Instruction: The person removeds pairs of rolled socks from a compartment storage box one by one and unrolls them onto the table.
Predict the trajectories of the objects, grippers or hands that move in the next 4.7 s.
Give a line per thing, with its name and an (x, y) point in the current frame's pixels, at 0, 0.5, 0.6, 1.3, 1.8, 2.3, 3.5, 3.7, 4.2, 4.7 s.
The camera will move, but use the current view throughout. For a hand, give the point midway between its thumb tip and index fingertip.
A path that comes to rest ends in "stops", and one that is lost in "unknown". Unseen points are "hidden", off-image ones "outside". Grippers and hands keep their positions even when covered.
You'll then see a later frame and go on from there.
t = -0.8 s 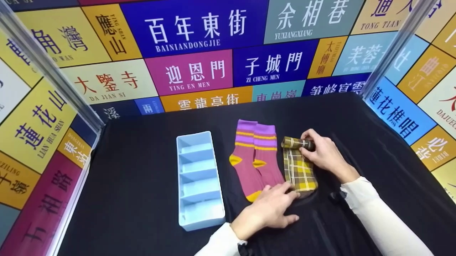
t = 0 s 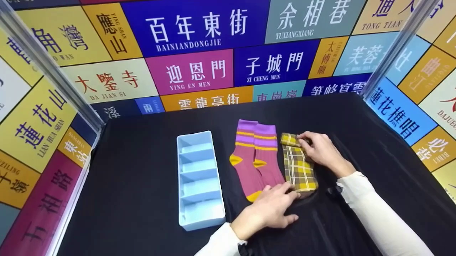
yellow plaid sock: (290, 164) (289, 163) (290, 162) (289, 159) (288, 159) (287, 157) (290, 153) stops
right hand: (303, 136) (301, 135) (301, 133) (298, 130) (299, 125) (301, 121) (305, 120) (312, 120) (315, 122) (316, 152)

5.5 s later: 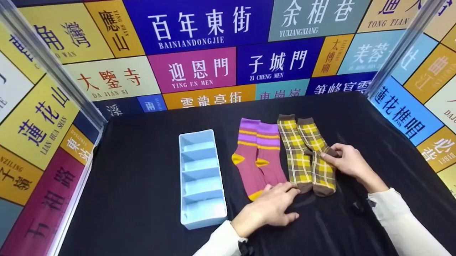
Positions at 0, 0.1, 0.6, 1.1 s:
right hand: (328, 152) (327, 154) (323, 135) (328, 133)

